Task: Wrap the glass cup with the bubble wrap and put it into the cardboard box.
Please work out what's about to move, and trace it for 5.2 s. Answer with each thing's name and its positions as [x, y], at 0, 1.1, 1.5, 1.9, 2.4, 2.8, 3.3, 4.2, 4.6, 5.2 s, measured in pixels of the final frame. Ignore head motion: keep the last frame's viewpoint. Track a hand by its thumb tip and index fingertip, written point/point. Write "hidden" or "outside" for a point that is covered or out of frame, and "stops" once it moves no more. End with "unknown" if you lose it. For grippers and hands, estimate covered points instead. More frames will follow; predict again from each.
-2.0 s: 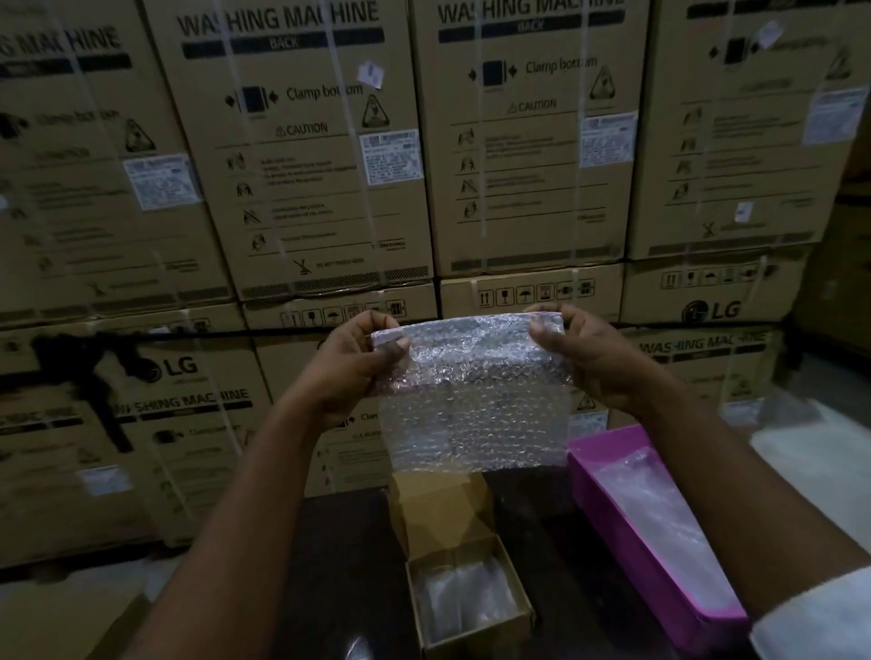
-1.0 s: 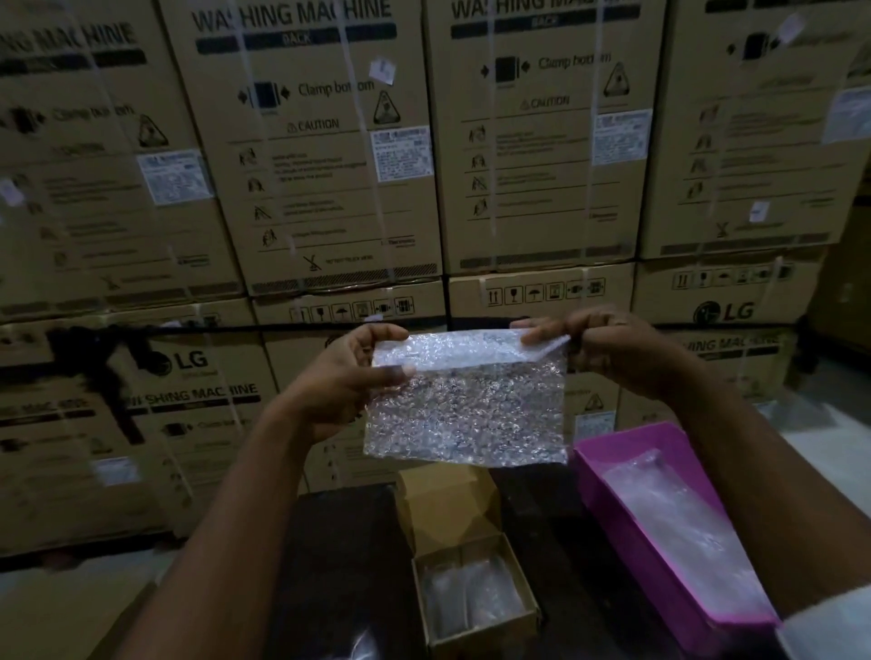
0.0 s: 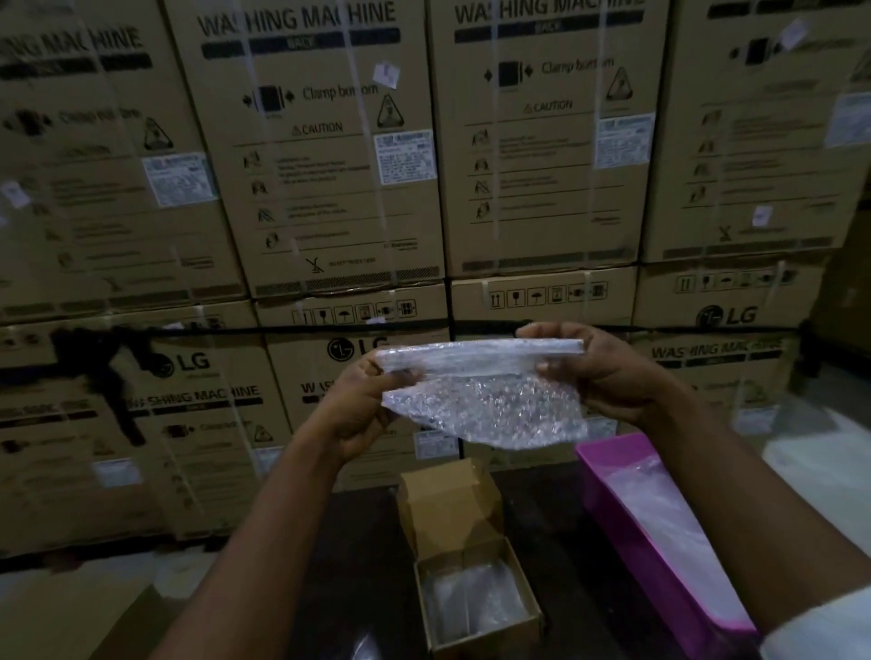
small bubble wrap sheet: [483, 386] [473, 377] [472, 379] [489, 404] [465, 388] [477, 366] [479, 350] [487, 369] [555, 414] [670, 534]
left hand: [419, 376]/[425, 361] [426, 397]/[425, 381] [395, 384]/[413, 380] [419, 409]/[425, 374] [397, 390]/[398, 353] [465, 400]/[470, 362] [472, 351]/[470, 337] [492, 399]/[486, 383] [546, 429]/[552, 444] [679, 559]/[660, 553]
right hand: [544, 371]/[522, 346] [533, 377]/[514, 355] [553, 373]/[535, 380] [532, 389]/[515, 356] [530, 405]/[510, 394] [516, 374]/[495, 358] [503, 355]/[489, 332] [511, 363]/[511, 326] [574, 436]/[566, 416] [684, 554]/[686, 528]

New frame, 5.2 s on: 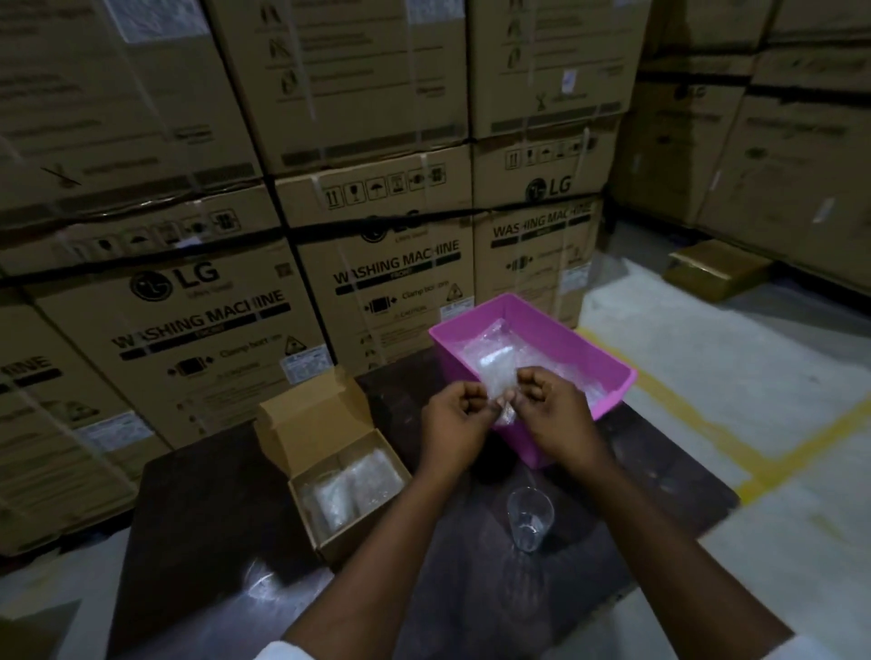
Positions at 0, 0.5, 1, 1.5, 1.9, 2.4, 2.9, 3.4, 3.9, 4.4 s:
small bubble wrap sheet: [499, 381] [530, 447] [539, 472] [527, 480] [532, 496] [529, 505] [485, 480] [420, 487] [393, 463] [364, 448]
clear glass cup: [529, 518] [529, 518] [529, 518] [529, 518] [529, 518] [530, 516] [487, 482] [415, 490] [388, 468] [364, 457]
left hand: [507, 399]/[492, 399] [519, 484]/[508, 461] [537, 494]/[529, 474] [520, 494]/[517, 486] [524, 509]/[525, 493] [554, 542]/[508, 477] [509, 494]/[483, 452] [447, 492]/[419, 455] [384, 481]/[391, 441] [377, 472]/[362, 450]
right hand: [511, 394]/[512, 373] [542, 455]/[536, 446] [554, 484]/[551, 470] [541, 488]/[538, 474] [543, 506]/[534, 486] [545, 505]/[533, 490] [486, 480]/[477, 469] [422, 492]/[423, 477] [378, 428]/[372, 443] [354, 449]/[365, 436]

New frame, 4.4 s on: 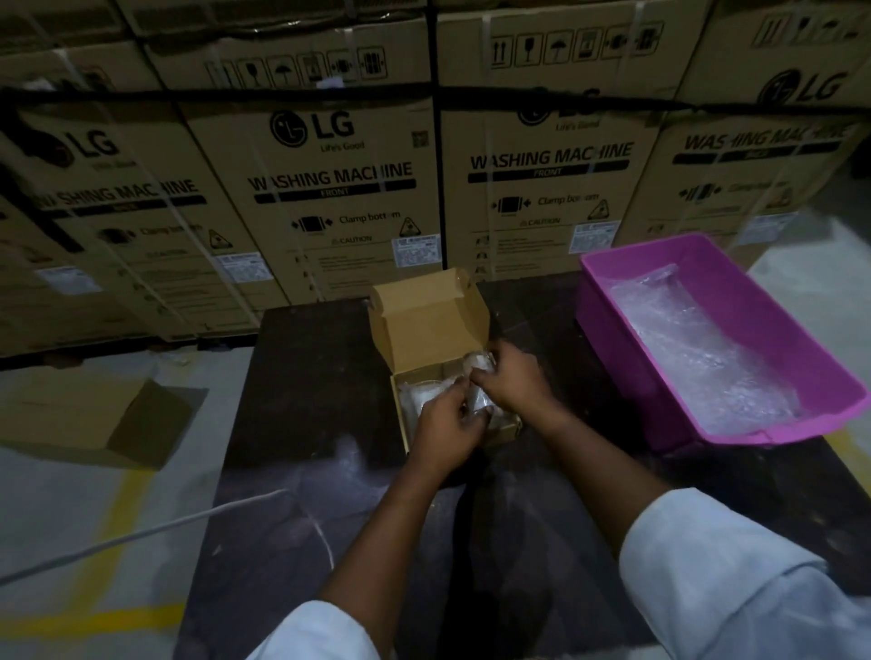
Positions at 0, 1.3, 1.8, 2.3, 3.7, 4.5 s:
large bubble wrap sheet: [701, 354] [701, 354] [701, 354] [707, 360] [729, 333] [803, 232]
left hand: [489, 406]/[476, 376] [472, 419]/[472, 395] [474, 408]/[471, 402] [674, 304]/[676, 283] [692, 264]/[693, 258] [735, 99]/[733, 113]
right hand: [468, 371]/[481, 359] [470, 405]/[476, 394] [491, 371]/[499, 364] [680, 312]/[685, 285] [725, 247]/[721, 235] outside

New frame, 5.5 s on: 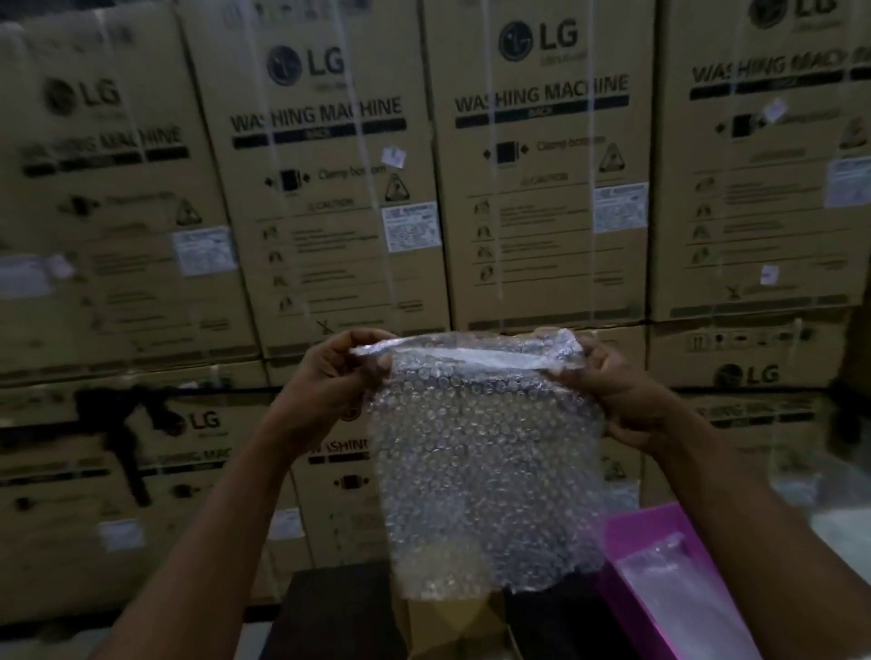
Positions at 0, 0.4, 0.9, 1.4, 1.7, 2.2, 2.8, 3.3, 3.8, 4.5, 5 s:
large bubble wrap sheet: [483, 463] [434, 473] [422, 459] [482, 479] [471, 495] [346, 485] [367, 479] [348, 509] [362, 498] [404, 490] [408, 503]
left hand: [396, 359]/[395, 346] [327, 373]/[340, 383] [318, 368]/[306, 323] [353, 460]/[368, 413] [380, 477]/[389, 463] [306, 404]/[306, 386] [306, 422]/[298, 386] [332, 424]/[335, 380] [319, 413]/[323, 388] [338, 469]/[345, 439] [343, 467]/[342, 465]
right hand: [548, 381]/[545, 345] [541, 349]/[520, 353] [494, 345]/[496, 327] [482, 352]/[474, 346] [487, 360]/[480, 360] [473, 420]/[459, 389] [509, 358]/[473, 335] [443, 450]/[445, 366] [451, 438]/[461, 383] [474, 410]/[471, 403] [474, 425]/[467, 414]

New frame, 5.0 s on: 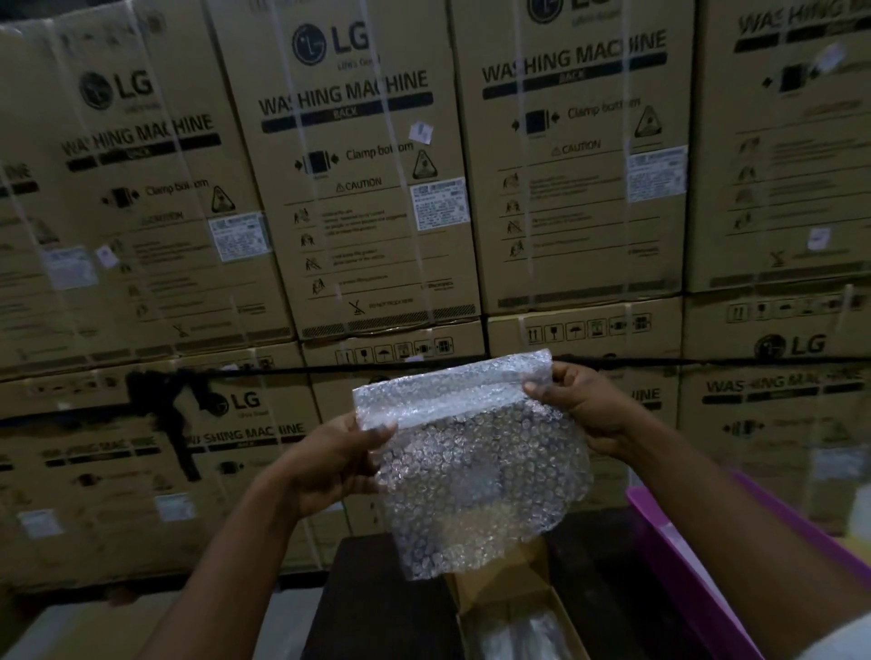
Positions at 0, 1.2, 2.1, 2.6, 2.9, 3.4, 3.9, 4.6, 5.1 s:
large bubble wrap sheet: [474, 459] [458, 438] [459, 431] [458, 432] [457, 425] [464, 417] [460, 410] [475, 408] [468, 411]
left hand: [405, 428]/[400, 428] [379, 414]/[389, 404] [377, 432]/[376, 428] [392, 452]/[391, 416] [388, 437]/[396, 425] [380, 435]/[379, 412] [381, 424]/[378, 404] [395, 371]/[398, 346] [428, 385]/[429, 364]
right hand: [525, 390]/[516, 380] [531, 392]/[523, 385] [545, 400]/[530, 396] [539, 415]/[525, 380] [538, 402]/[520, 387] [542, 389]/[539, 395] [538, 402]/[533, 382] [480, 419]/[474, 410] [474, 417]/[459, 398]

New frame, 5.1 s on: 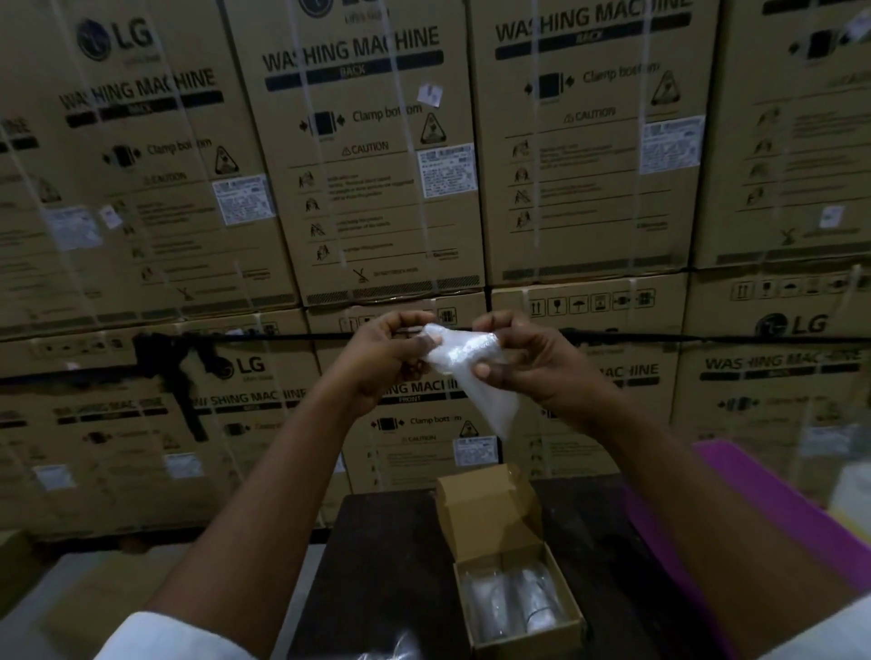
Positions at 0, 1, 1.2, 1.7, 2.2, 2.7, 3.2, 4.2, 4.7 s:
large bubble wrap sheet: [474, 367] [486, 358] [476, 372] [475, 448] [479, 503] [481, 571] [488, 579] [487, 589] [492, 575]
left hand: [435, 343]/[436, 323] [473, 386]/[467, 376] [464, 396]/[457, 389] [453, 461]/[446, 445] [451, 499]/[455, 483] [465, 547]/[469, 552] [471, 569]/[482, 557] [467, 571]/[474, 563] [484, 542]/[493, 537]
right hand: [480, 371]/[466, 353] [506, 328]/[514, 332] [509, 340]/[512, 309] [501, 423]/[489, 412] [503, 514]/[492, 498] [499, 605]/[484, 591] [489, 620]/[472, 595] [487, 628]/[477, 627] [507, 601]/[501, 593]

